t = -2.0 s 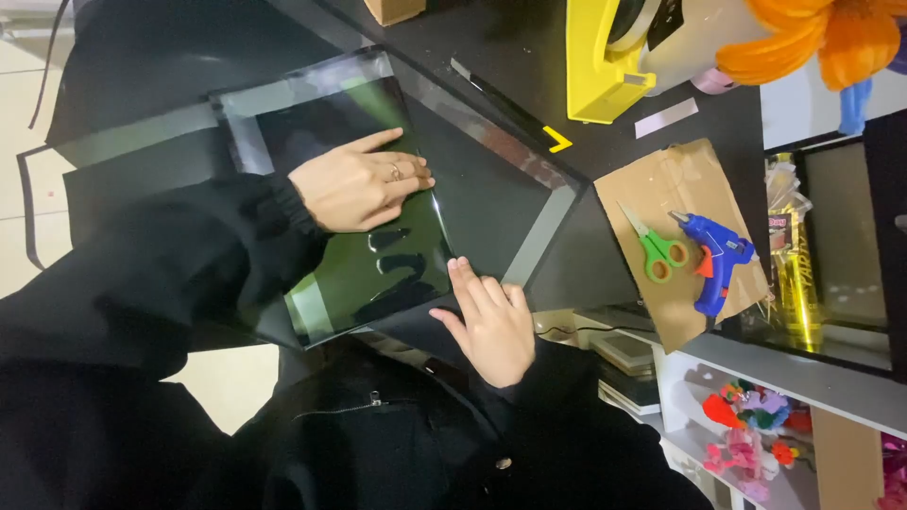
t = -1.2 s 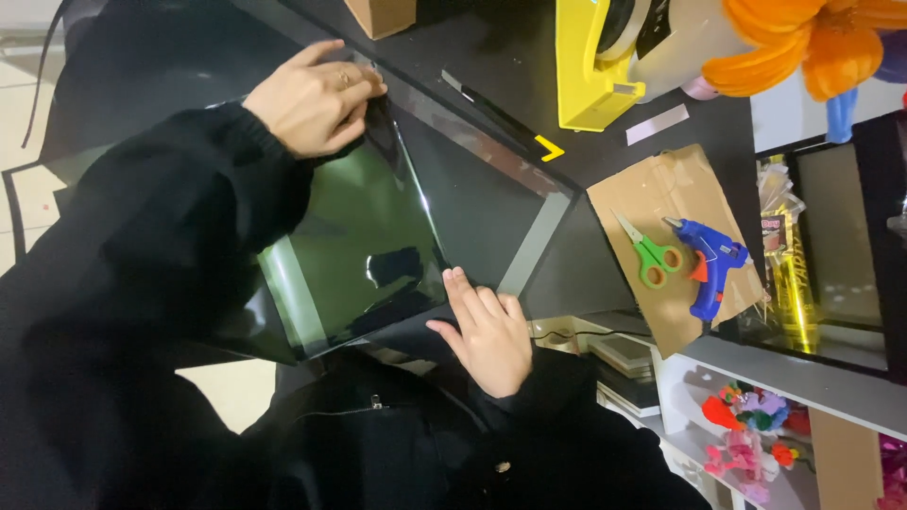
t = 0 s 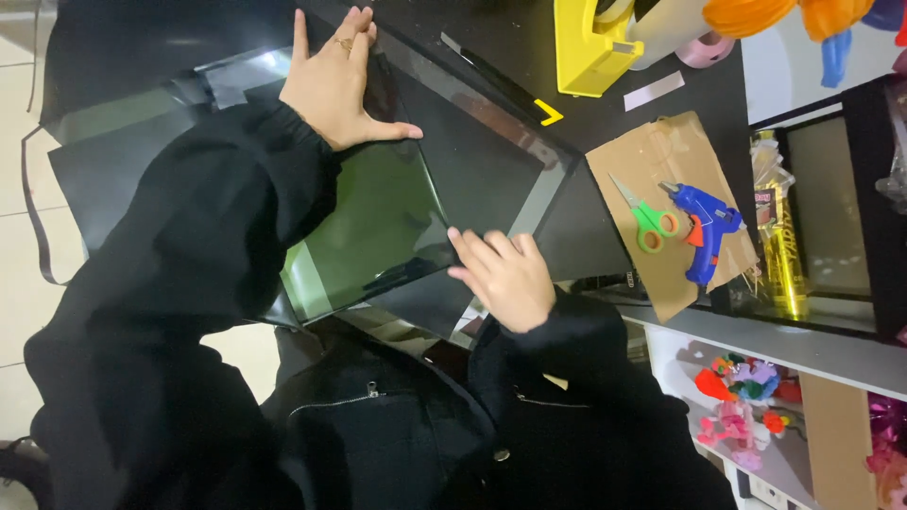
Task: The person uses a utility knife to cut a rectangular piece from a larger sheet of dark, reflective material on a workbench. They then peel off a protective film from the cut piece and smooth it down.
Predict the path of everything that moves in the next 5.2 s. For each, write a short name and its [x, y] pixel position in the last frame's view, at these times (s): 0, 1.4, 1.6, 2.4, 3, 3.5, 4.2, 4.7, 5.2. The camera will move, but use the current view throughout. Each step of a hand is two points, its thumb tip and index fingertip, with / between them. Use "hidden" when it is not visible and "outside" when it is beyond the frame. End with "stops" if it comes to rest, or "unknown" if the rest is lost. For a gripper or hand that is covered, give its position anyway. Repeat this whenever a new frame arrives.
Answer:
black and yellow utility knife: [500, 81] [500, 81] [500, 81] [535, 76] [517, 317] [517, 310] [509, 311] [502, 312] [494, 309]
long dark glossy wrapping sheet: [163, 156] [210, 172] stops
left hand: [421, 137]/[369, 24] [454, 233]/[398, 90] [453, 233]/[396, 89] [453, 229]/[396, 87] [456, 232]/[399, 92] [456, 231]/[400, 91] [458, 231]/[404, 93] [459, 242]/[405, 112] [457, 253]/[403, 111]
right hand: [447, 267]/[453, 231] [453, 313]/[464, 262] [473, 287]/[469, 244] [553, 117]/[559, 100] [530, 338]/[528, 317] [528, 326]/[529, 309] [512, 315]/[511, 306] [505, 321]/[504, 312] [497, 324]/[499, 314]

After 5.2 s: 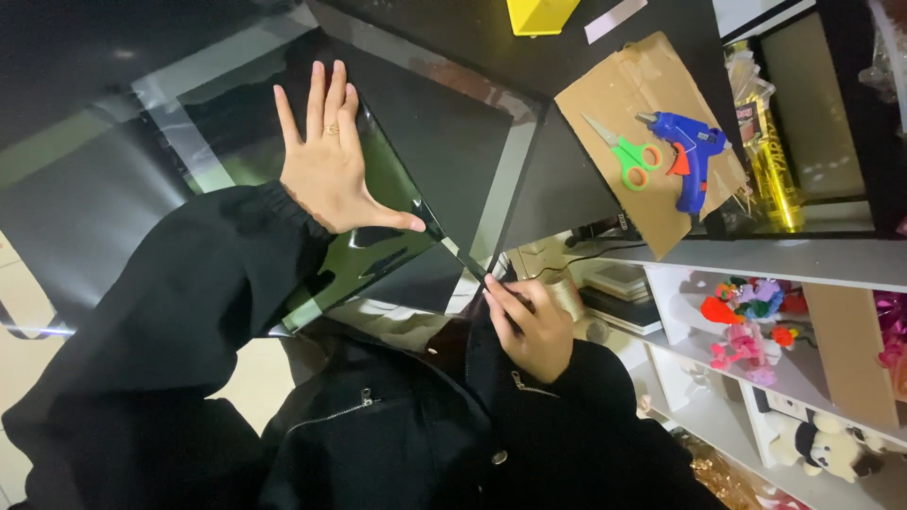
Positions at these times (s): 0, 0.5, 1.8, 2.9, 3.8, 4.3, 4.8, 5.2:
black and yellow utility knife: [483, 276] [483, 276] [482, 266] [472, 249] [472, 238] [469, 224] [464, 205] [458, 186]
right hand: [489, 290]/[489, 280] [490, 291]/[488, 279] [492, 277]/[485, 269] [482, 255]/[474, 247] [486, 239]/[473, 230] [484, 229]/[466, 216] [481, 211]/[458, 198] [476, 194]/[451, 183]

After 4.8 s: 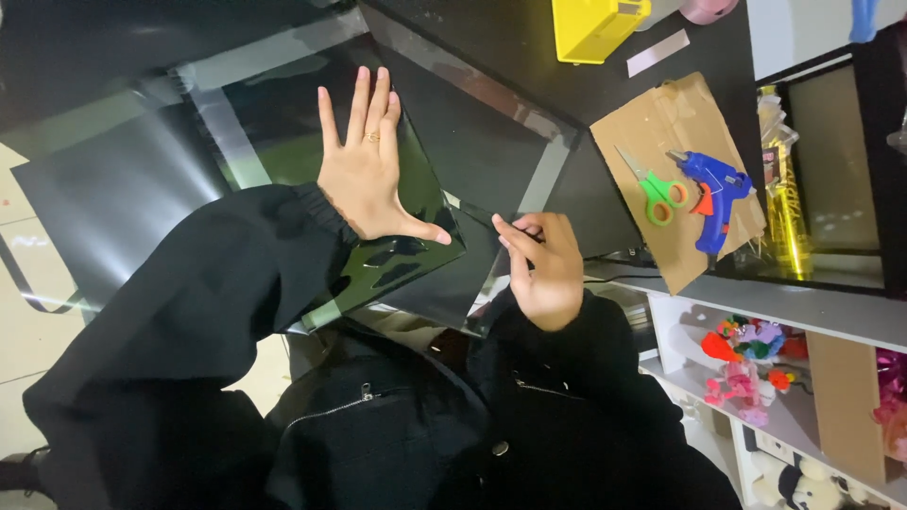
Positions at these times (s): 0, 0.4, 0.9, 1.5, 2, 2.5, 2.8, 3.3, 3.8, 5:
black and yellow utility knife: [502, 227] [497, 206] [493, 207] [483, 186] [480, 176] [479, 172] [474, 159] [473, 156] [467, 144] [450, 92]
left hand: [459, 242]/[394, 85] [457, 245]/[395, 86] [458, 232]/[390, 85] [458, 231]/[389, 84] [457, 201]/[392, 86] [454, 204]/[384, 77] [453, 202]/[384, 76] [439, 177]/[374, 70] [443, 180]/[370, 44] [429, 162]/[359, 26]
right hand: [513, 232]/[495, 218] [510, 214]/[488, 201] [505, 215]/[483, 202] [500, 194]/[476, 180] [496, 184]/[470, 167] [499, 180]/[475, 166] [482, 163]/[471, 148] [485, 163]/[467, 148] [479, 146]/[463, 132] [458, 103]/[446, 90]

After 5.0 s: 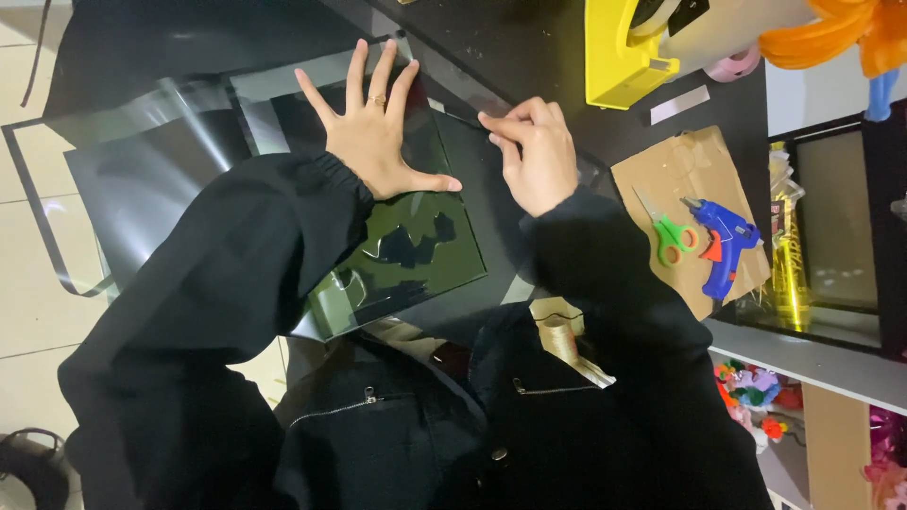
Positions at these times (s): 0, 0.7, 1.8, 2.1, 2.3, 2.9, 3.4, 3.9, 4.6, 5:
black and yellow utility knife: [488, 125] [475, 94] [500, 60] stops
small rectangular dark glossy piece: [361, 187] [361, 187] [368, 184] [379, 205] [390, 231] [405, 227] [410, 170] stops
left hand: [462, 188]/[410, 57] [462, 190]/[401, 49] [463, 175]/[391, 52] [401, 176]/[359, 87] [356, 270]/[324, 197] [267, 407]/[313, 268] [423, 294]/[422, 257] [467, 296]/[459, 248] [343, 303]/[312, 271] [332, 297]/[314, 271]
right hand: [493, 135]/[483, 122] [490, 98]/[473, 84] [481, 152]/[477, 132] [422, 350]/[410, 281] [436, 321]/[429, 325] [547, 185]/[547, 174] [533, 168]/[533, 157] [459, 283]/[459, 244] [448, 301]/[460, 242] [551, 259]/[556, 231]

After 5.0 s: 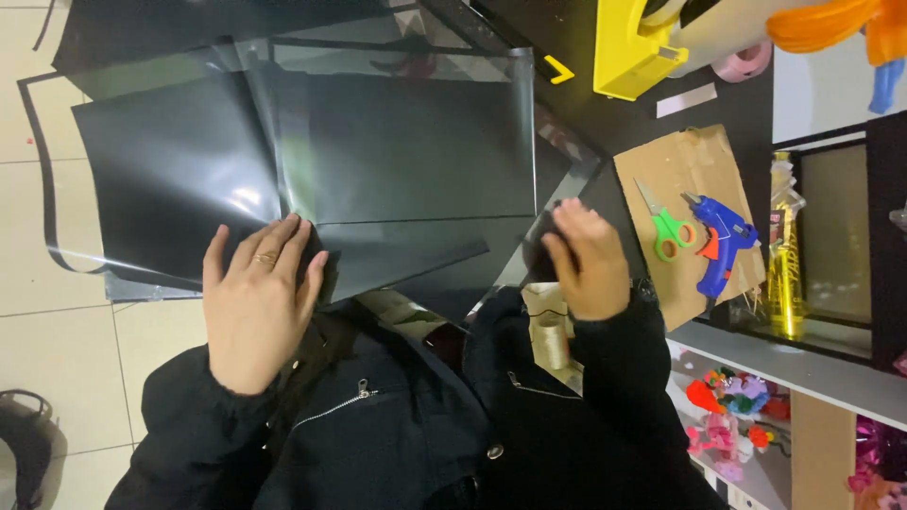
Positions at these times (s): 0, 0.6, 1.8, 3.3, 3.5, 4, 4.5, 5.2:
long dark glossy wrapping sheet: [269, 177] [269, 177] [260, 186] [378, 169] [409, 194] [437, 230] [414, 191] [403, 171]
small rectangular dark glossy piece: [407, 135] [408, 131] [571, 170] hidden hidden hidden hidden hidden
left hand: [325, 255]/[308, 228] [411, 289]/[432, 230] [363, 274]/[387, 245] [412, 300]/[428, 285] [380, 347]/[430, 326] [322, 306]/[340, 307] [300, 246]/[294, 238] [289, 131]/[247, 60]
right hand: [547, 239]/[554, 211] [502, 169]/[524, 138] [626, 245]/[646, 236] [565, 210]/[583, 179] [584, 221]/[630, 162] [591, 302]/[578, 314] [540, 163]/[559, 188] [507, 137]/[533, 133]

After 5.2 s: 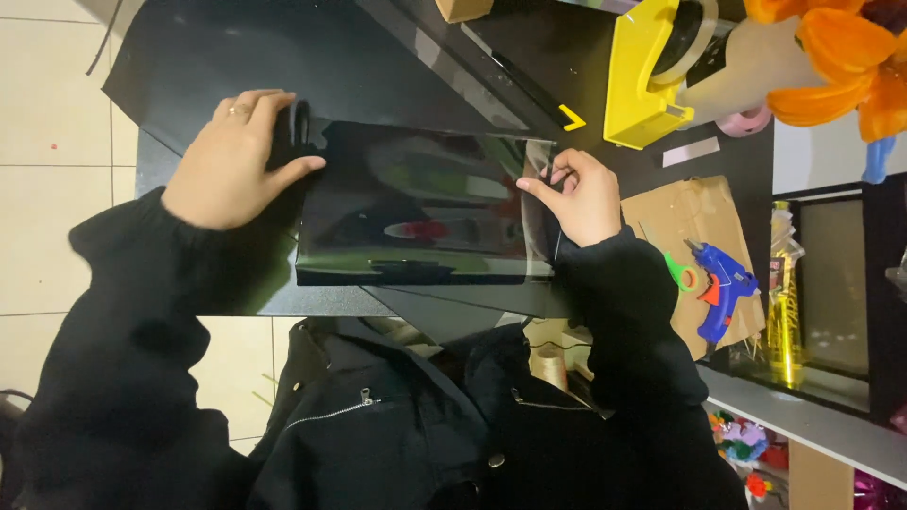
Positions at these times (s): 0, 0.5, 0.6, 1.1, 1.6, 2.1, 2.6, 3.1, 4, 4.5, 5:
left hand: [320, 163]/[288, 97] [334, 185]/[325, 122] [334, 178]/[318, 94] [337, 174]/[328, 114] [336, 176]/[337, 144] [325, 167]/[294, 92] [338, 165]/[336, 137] [315, 136]/[325, 124] [305, 152]/[314, 130] [302, 147]/[311, 137] [300, 147]/[311, 143]
right hand: [522, 178]/[546, 175] [521, 178]/[545, 179] [521, 177]/[545, 174] [521, 180]/[546, 176] [525, 181]/[544, 129] [513, 189]/[568, 115] [549, 163]/[558, 144] [557, 155]/[562, 145] stops

